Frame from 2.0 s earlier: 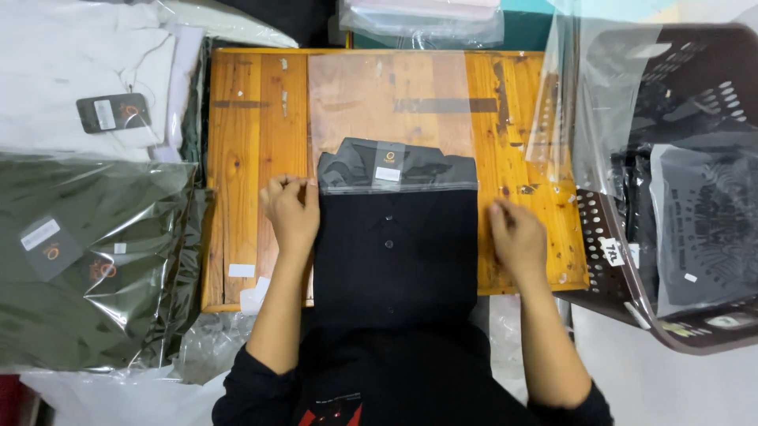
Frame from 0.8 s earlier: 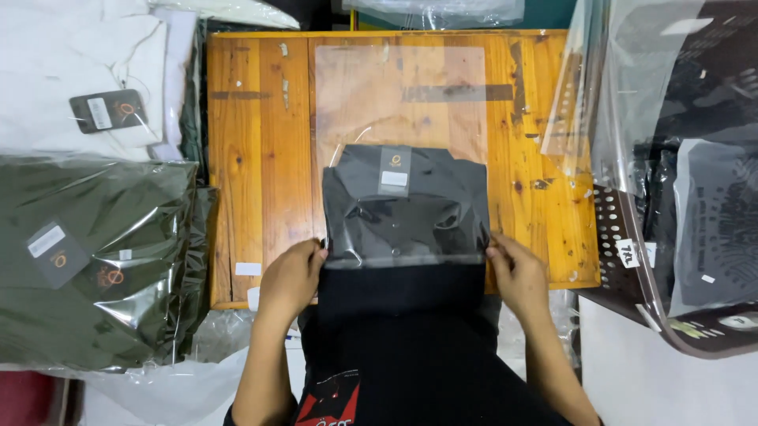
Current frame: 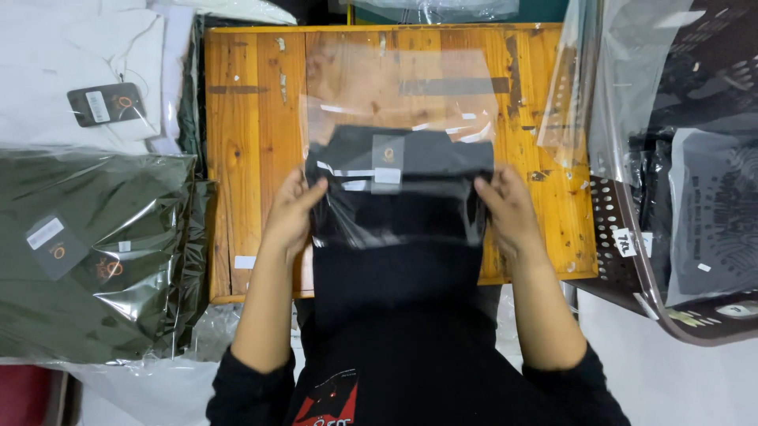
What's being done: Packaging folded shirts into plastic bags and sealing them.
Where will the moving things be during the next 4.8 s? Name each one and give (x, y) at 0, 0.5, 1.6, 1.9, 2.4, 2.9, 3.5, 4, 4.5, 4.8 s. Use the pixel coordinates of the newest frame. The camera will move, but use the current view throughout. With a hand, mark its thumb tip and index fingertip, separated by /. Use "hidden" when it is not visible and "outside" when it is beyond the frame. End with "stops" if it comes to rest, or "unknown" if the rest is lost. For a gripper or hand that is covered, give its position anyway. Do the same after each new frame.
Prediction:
folded black shirt: (399, 219) (397, 209) (398, 215) (400, 227) (388, 159) (387, 164) (388, 221) (388, 218) (396, 223) (400, 224)
clear plastic bag: (399, 148) (392, 136) (398, 191) (399, 204) (385, 144) (384, 147) (392, 208) (391, 206) (396, 210) (399, 211)
left hand: (327, 178)/(324, 163) (328, 199)/(319, 185) (327, 265)/(327, 246) (333, 279)/(323, 257) (329, 225)/(326, 207) (324, 229)/(308, 204) (314, 267)/(309, 262) (313, 279)/(308, 264) (327, 270)/(335, 254) (317, 277)/(326, 270)
right hand: (476, 179)/(479, 170) (476, 188)/(483, 163) (498, 261)/(500, 230) (489, 281)/(498, 246) (477, 235)/(486, 200) (470, 211)/(471, 203) (335, 132)/(323, 100) (441, 134)/(438, 115) (482, 276)/(480, 263) (494, 276)/(492, 269)

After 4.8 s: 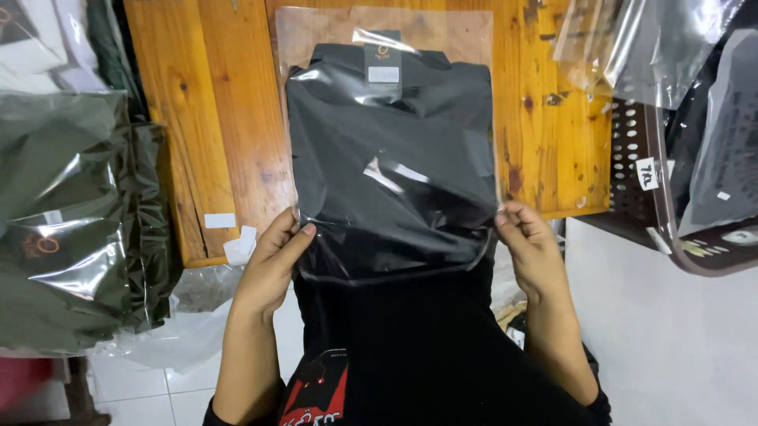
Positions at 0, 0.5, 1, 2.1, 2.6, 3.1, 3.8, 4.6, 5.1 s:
folded black shirt: (393, 163) (393, 183) (392, 179) (391, 178) (394, 181) (394, 161) (384, 90) (375, 70) (375, 70)
clear plastic bag: (392, 148) (393, 169) (391, 172) (391, 175) (394, 179) (392, 150) (384, 90) (377, 85) (377, 85)
left hand: (302, 230)/(312, 221) (328, 255)/(335, 264) (317, 292)/(317, 255) (321, 281)/(308, 261) (315, 286)/(315, 269) (305, 234)/(310, 215) (323, 210)/(298, 180) (306, 221)/(298, 193) (382, 151)/(354, 92)
right hand: (500, 217)/(498, 209) (486, 252)/(481, 235) (477, 261)/(485, 237) (470, 265)/(475, 238) (482, 262)/(485, 239) (510, 212)/(492, 212) (496, 183)/(476, 189) (521, 169)/(536, 136) (405, 119)/(432, 60)

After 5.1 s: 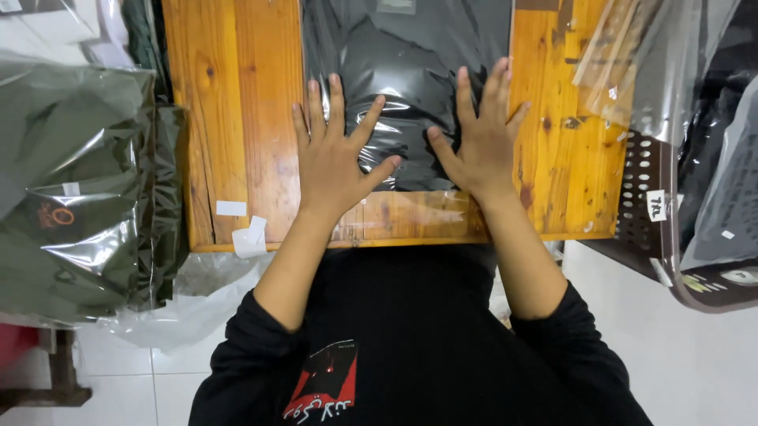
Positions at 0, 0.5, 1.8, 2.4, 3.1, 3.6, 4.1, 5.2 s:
folded black shirt: (407, 73) (407, 73) (407, 73) (407, 73) (423, 92) (382, 167) (437, 80) (440, 89)
clear plastic bag: (407, 89) (407, 89) (407, 89) (407, 89) (423, 106) (381, 177) (440, 89) (444, 102)
left hand: (404, 155)/(383, 94) (407, 73)/(383, 9) (384, 46)/outside (342, 160)/(308, 119) (343, 118)/(356, 101) (324, 135)/(321, 117) (438, 103)/(442, 48) (384, 249)/(388, 227)
right hand: (429, 126)/(463, 71) (414, 57)/outside (448, 61)/(463, 5) (437, 177)/(460, 129) (407, 194)/(426, 153) (399, 268)/(368, 221) (494, 162)/(514, 150) (403, 246)/(398, 236)

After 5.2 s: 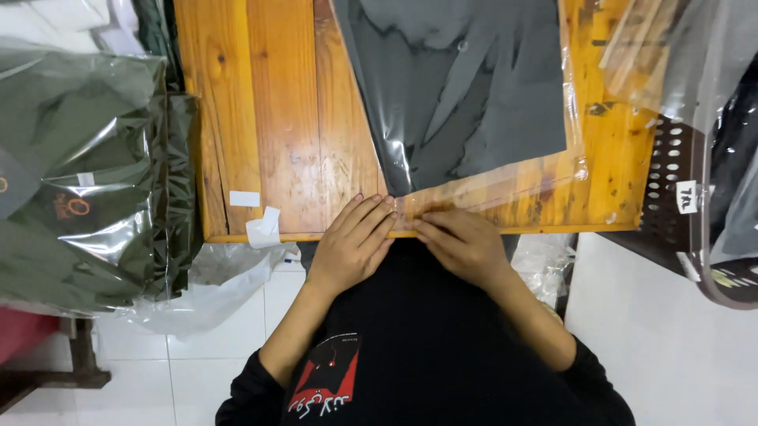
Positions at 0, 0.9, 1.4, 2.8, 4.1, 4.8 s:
folded black shirt: (459, 62) (459, 62) (459, 62) (459, 62) (459, 62) (457, 80)
clear plastic bag: (463, 77) (463, 77) (463, 77) (463, 77) (466, 86) (460, 94)
thin clear adhesive backing strip: (493, 198) (493, 198) (493, 198) (499, 199) (501, 197) (624, 234)
left hand: (398, 237)/(402, 215) (395, 230)/(397, 217) (397, 230)/(396, 217) (402, 232)/(401, 215) (407, 228)/(408, 230) (402, 232)/(401, 233)
right hand: (417, 234)/(413, 224) (403, 240)/(399, 228) (406, 240)/(399, 228) (445, 235)/(445, 242) (449, 224)/(453, 221) (716, 281)/(707, 282)

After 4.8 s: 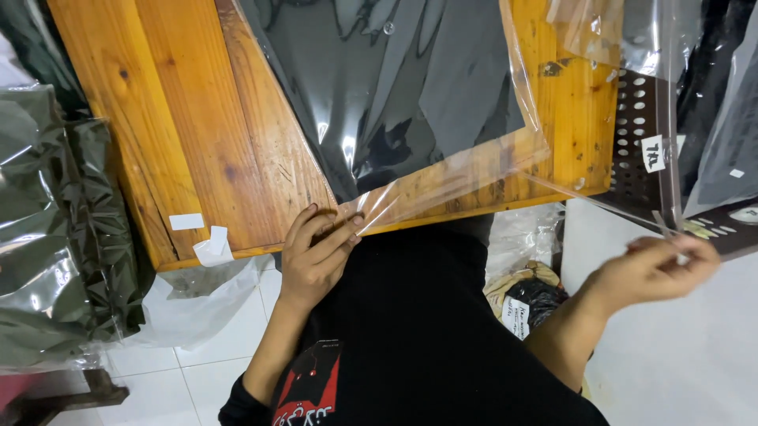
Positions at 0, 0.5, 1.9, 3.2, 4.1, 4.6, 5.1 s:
folded black shirt: (386, 62) (361, 78) stops
clear plastic bag: (392, 77) (375, 85) (375, 85) (372, 85) (377, 78) stops
thin clear adhesive backing strip: (592, 201) (637, 243) hidden (531, 171) stops
left hand: (356, 234)/(356, 235) (308, 241)/(302, 242) (329, 222)/(288, 179) (322, 198)/(287, 169) (323, 197)/(279, 166) (306, 220)/(271, 185) (296, 210)/(288, 216)
right hand: (689, 240)/(680, 242) outside/(747, 302) (470, 183)/(492, 172) (378, 238)/(388, 174) (387, 227)/(394, 169) (470, 217)/(469, 205) (501, 167)/(503, 167)

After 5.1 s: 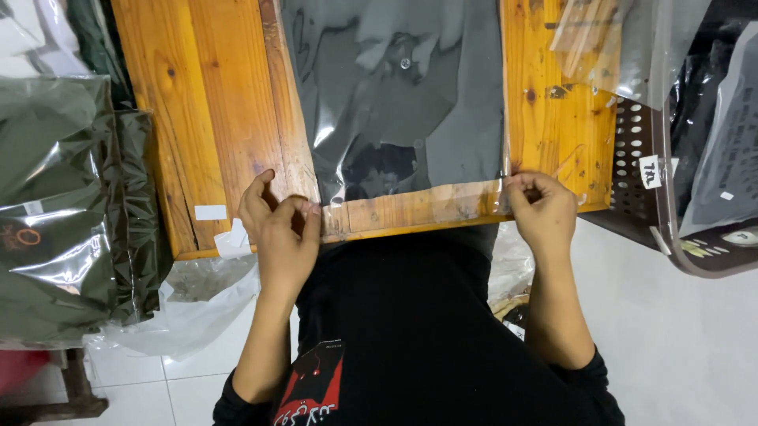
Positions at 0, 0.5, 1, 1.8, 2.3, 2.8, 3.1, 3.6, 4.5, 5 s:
left hand: (316, 208)/(307, 214) (307, 212)/(294, 202) (305, 236)/(316, 206) (302, 224)/(313, 220) (303, 210)/(305, 210) (303, 211)/(303, 211) (302, 207)/(304, 209) (304, 211)/(309, 217) stops
right hand: (508, 182)/(510, 182) (504, 191)/(516, 168) (510, 203)/(492, 190) (512, 190)/(496, 199) (511, 185)/(502, 188) (484, 209)/(493, 190) (486, 197)/(490, 194) (490, 203)/(495, 195) (508, 201)/(510, 204) (512, 196)/(512, 198)

